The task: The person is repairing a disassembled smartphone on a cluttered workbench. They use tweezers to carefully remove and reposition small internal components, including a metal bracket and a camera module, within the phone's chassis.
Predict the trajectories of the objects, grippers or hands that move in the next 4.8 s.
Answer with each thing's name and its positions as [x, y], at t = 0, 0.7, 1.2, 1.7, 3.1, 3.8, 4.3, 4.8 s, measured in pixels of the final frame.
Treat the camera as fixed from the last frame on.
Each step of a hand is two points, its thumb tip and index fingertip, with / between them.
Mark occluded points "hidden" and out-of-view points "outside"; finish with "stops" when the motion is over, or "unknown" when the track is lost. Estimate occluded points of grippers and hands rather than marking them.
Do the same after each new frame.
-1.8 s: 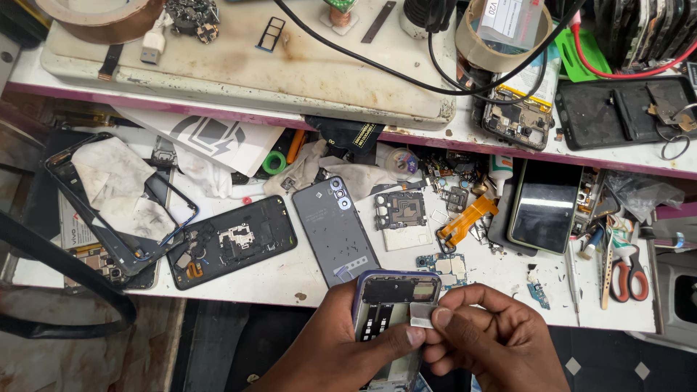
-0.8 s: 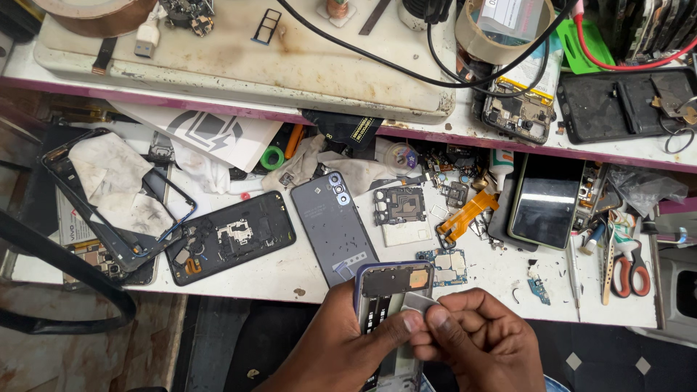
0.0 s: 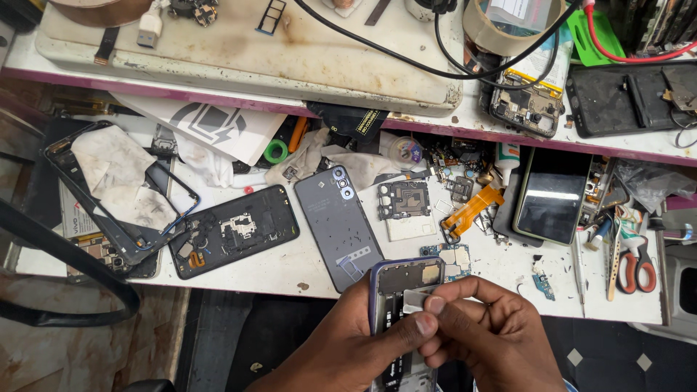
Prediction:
purple phone chassis: [405, 332] [405, 329] [391, 324] [355, 308] [342, 294] [311, 288] [343, 300] [371, 310]
small silver metal blade: [417, 302] [415, 301] [433, 295] hidden hidden hidden [484, 224] [500, 228]
black loudspeaker module: [408, 277] [407, 275] hidden hidden [643, 252] [322, 192] [339, 189] [339, 189]
black flex cable with white print: [393, 327] [392, 331] [375, 315] [338, 304] [326, 295] [290, 277] [324, 297] [350, 315]
left hand: [432, 315]/[448, 306] [433, 305]/[438, 288] [414, 303]/[419, 290] [369, 283]/[370, 273] [350, 222]/[361, 239] [246, 182]/[331, 227] [327, 213]/[373, 245] [367, 271]/[399, 262]
right hand: [440, 305]/[435, 306] [438, 308]/[433, 297] [452, 297]/[451, 273] [676, 272]/[671, 278] [653, 270]/[645, 276] [347, 195]/[348, 197] [498, 221]/[495, 201] [514, 226]/[497, 220]

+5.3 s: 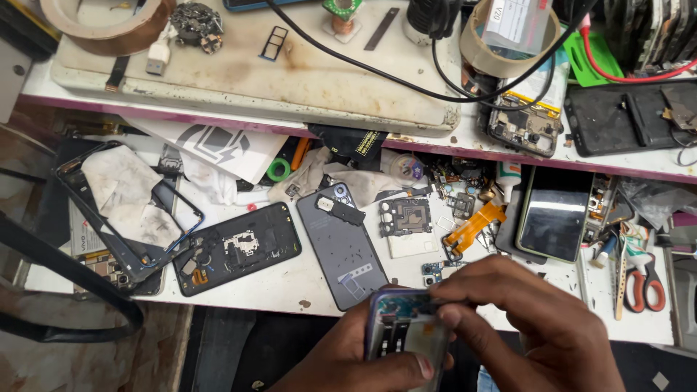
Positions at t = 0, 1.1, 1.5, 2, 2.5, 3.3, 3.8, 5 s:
purple phone chassis: [403, 346] [413, 348] [416, 353] [410, 345] [408, 344] [409, 344] [411, 346] [333, 310]
small silver metal blade: [429, 306] [405, 308] [407, 314] [431, 291] [506, 262] [469, 288] [465, 284] [510, 257]
black flex cable with white print: [390, 340] hidden hidden [394, 373] [400, 364] [397, 364] [403, 366] [327, 306]
left hand: [415, 368]/[434, 317] [403, 316]/[415, 294] [409, 320]/[410, 297] [411, 318]/[420, 285] [405, 313]/[422, 294] [410, 306]/[431, 281] [410, 309]/[430, 292] [314, 246]/[333, 236]
right hand: [447, 324]/[440, 297] [432, 320]/[421, 302] [438, 327]/[424, 311] [454, 301]/[444, 272] [510, 267]/[496, 247] [488, 299]/[479, 268] [477, 299]/[471, 264] [519, 254]/[518, 251]

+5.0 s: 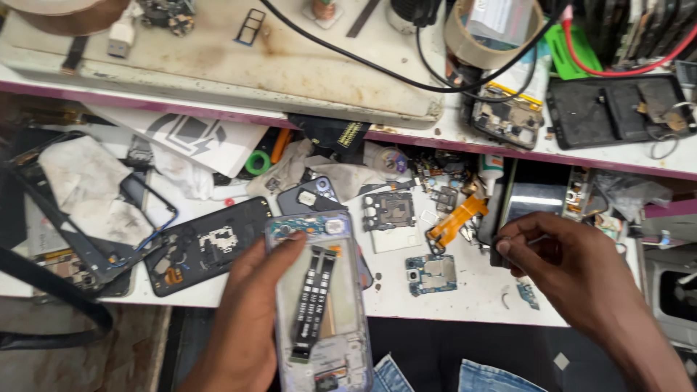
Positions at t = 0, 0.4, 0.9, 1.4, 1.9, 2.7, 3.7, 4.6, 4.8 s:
purple phone chassis: [319, 307] [326, 314] [372, 304] [376, 309] [383, 315] [381, 315] [382, 323] stops
small silver metal blade: [498, 250] [482, 281] [475, 283] stops
black flex cable with white print: [313, 303] [319, 308] [372, 302] [417, 295] [375, 330] [377, 333] [369, 333] stops
left hand: [299, 241]/[319, 231] [315, 246]/[331, 233] [322, 257]/[348, 240] [355, 283]/[374, 252] [357, 286]/[381, 267] [360, 286]/[381, 264] [353, 280]/[379, 279] [359, 282]/[388, 275] [357, 281]/[387, 273]
right hand: [506, 247]/[506, 244] [488, 272]/[488, 264] [379, 337]/[395, 314] [417, 320]/[423, 304] [389, 339]/[383, 339] [388, 343]/[376, 340] [378, 348]/[369, 344] [384, 343]/[373, 338] [384, 343]/[375, 339]

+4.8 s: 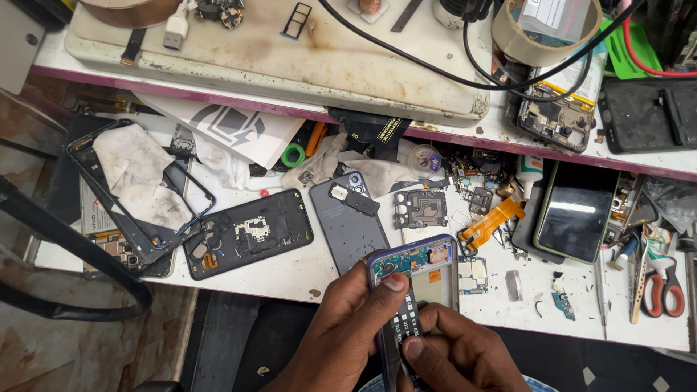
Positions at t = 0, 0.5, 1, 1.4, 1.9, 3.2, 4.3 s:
purple phone chassis: [417, 318] [415, 317] [416, 318] [416, 318] [413, 320] [405, 321] [501, 314]
black flex cable with white print: [403, 326] [401, 326] [402, 326] [401, 326] [399, 324] [392, 334] [500, 344]
left hand: [393, 276]/[421, 269] [396, 282]/[420, 272] [395, 280]/[419, 272] [394, 278]/[420, 269] [391, 275]/[409, 271] [398, 286]/[407, 278] [447, 376]/[451, 352]
right hand: [413, 340]/[402, 335] [412, 340]/[398, 336] [413, 342]/[402, 337] [411, 338]/[402, 338] [405, 341]/[395, 338] [404, 363]/[395, 347] [581, 263]/[573, 251]

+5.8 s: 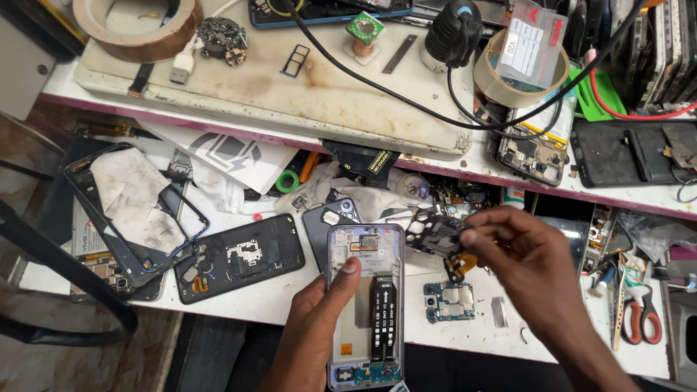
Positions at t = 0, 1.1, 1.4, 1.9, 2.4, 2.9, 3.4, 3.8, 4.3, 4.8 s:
purple phone chassis: [366, 307] [351, 302] [353, 303] [355, 306] [371, 322] [385, 330] [393, 336] [395, 336] [392, 337] [386, 330]
black flex cable with white print: [382, 318] [368, 309] [370, 312] [372, 316] [388, 338] [403, 348] [405, 357] stops
blue motherboard with cameras: [449, 302] [447, 300] [447, 303] [467, 314] [506, 352] [464, 281] [419, 281] [409, 281] [406, 288] [429, 269]
left hand: [351, 259]/[373, 262] [334, 242]/[360, 256] [336, 245]/[364, 259] [337, 250]/[363, 261] [355, 263]/[374, 283] [388, 296]/[401, 306] [398, 311]/[412, 311] [401, 313]/[413, 311] [404, 317]/[412, 318] [401, 317]/[408, 309]
right hand: [467, 240]/[468, 229] [448, 315]/[456, 278] [447, 312]/[467, 278] [497, 326]/[487, 311] [568, 352]/[561, 313] [506, 297]/[513, 275] [464, 285]/[461, 266] [459, 289]/[454, 269] [453, 293]/[446, 277] [473, 273]/[463, 258]

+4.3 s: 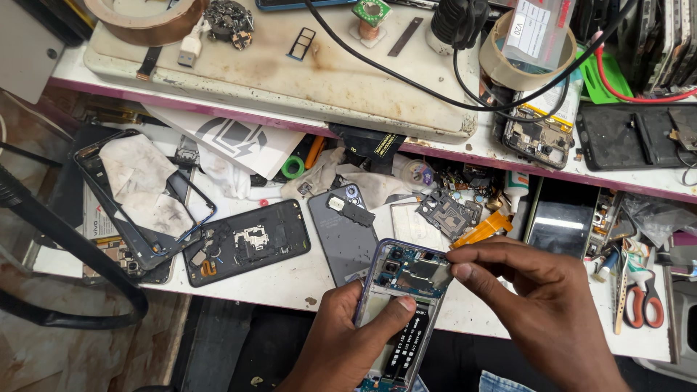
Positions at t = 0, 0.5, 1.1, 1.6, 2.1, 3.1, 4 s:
blue motherboard with cameras: [414, 269] [437, 250] [410, 266] [411, 269] [411, 269] [407, 269] [405, 270]
left hand: [411, 299]/[418, 300] [408, 299]/[414, 292] [418, 311]/[418, 300] [418, 312]/[416, 302] [419, 311]/[417, 303] [419, 310]/[413, 301] [410, 303]/[416, 299]
right hand: [460, 275]/[453, 261] [481, 256]/[471, 242] [457, 271]/[449, 255] [457, 271]/[450, 255] [453, 270]/[446, 255] [446, 272]/[438, 255] [434, 279]/[433, 260]

